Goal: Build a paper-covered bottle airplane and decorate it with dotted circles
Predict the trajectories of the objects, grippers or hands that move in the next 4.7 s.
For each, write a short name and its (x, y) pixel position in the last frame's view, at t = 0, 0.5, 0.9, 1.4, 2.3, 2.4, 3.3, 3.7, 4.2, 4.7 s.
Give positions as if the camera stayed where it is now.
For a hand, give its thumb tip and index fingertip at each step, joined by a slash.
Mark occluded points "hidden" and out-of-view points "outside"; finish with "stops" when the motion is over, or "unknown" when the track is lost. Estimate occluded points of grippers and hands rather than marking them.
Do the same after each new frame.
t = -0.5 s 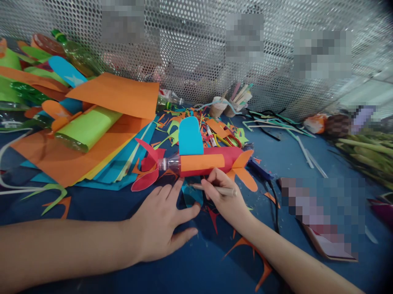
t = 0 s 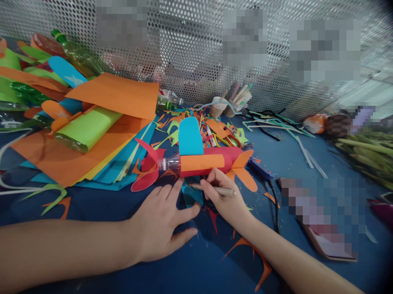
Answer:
white pen: (214, 189) (214, 189) (215, 189) (216, 189) (216, 190) (216, 190) (217, 189) (223, 191) (217, 190) (217, 190)

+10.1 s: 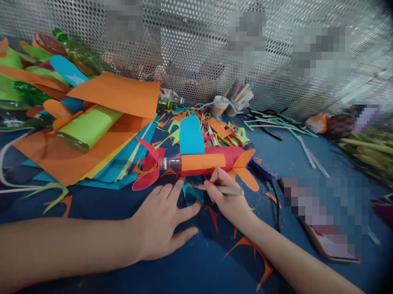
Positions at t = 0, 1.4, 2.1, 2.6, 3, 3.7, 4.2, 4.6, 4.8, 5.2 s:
right hand: (206, 181)/(214, 187) (205, 181)/(215, 187) (206, 180)/(216, 187) (206, 180)/(215, 188) (205, 181)/(215, 187) (206, 180)/(216, 187) (203, 188)/(208, 189) stops

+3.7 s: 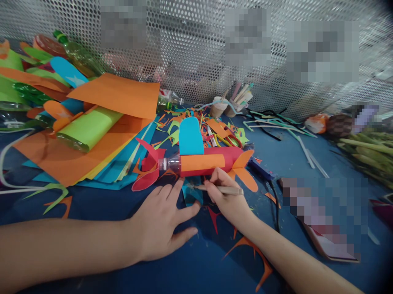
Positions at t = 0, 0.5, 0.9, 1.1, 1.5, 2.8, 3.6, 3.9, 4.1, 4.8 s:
right hand: (206, 181)/(215, 187) (202, 189)/(208, 189) (204, 187)/(211, 191) (203, 187)/(211, 192) (203, 187)/(211, 191) (204, 187)/(211, 191) (204, 186)/(211, 190) (203, 186)/(211, 191) (203, 186)/(211, 191) (206, 184)/(212, 188)

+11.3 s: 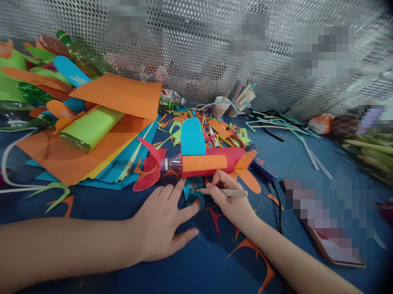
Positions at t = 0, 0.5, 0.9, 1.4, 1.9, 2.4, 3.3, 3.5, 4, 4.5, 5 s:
white pen: (222, 192) (222, 192) (222, 192) (223, 192) (223, 192) (226, 194) (246, 206) (245, 206) (240, 201) (240, 198) (228, 192)
left hand: (195, 229)/(199, 202) (195, 228)/(199, 202) (195, 229)/(199, 202) (195, 229)/(200, 202) (196, 228)/(199, 202) (196, 229)/(200, 202) (194, 228)/(198, 202) (196, 233)/(197, 205) (197, 234)/(197, 205) (182, 178)/(184, 167) (181, 171)/(184, 159)
right hand: (207, 183)/(216, 191) (207, 183)/(217, 191) (208, 182)/(218, 190) (208, 184)/(218, 190) (209, 184)/(219, 191) (211, 183)/(221, 193) (228, 190)/(228, 190) (228, 191)/(229, 192) (223, 189)/(225, 187) (228, 187)/(227, 185) (211, 179)/(215, 179)

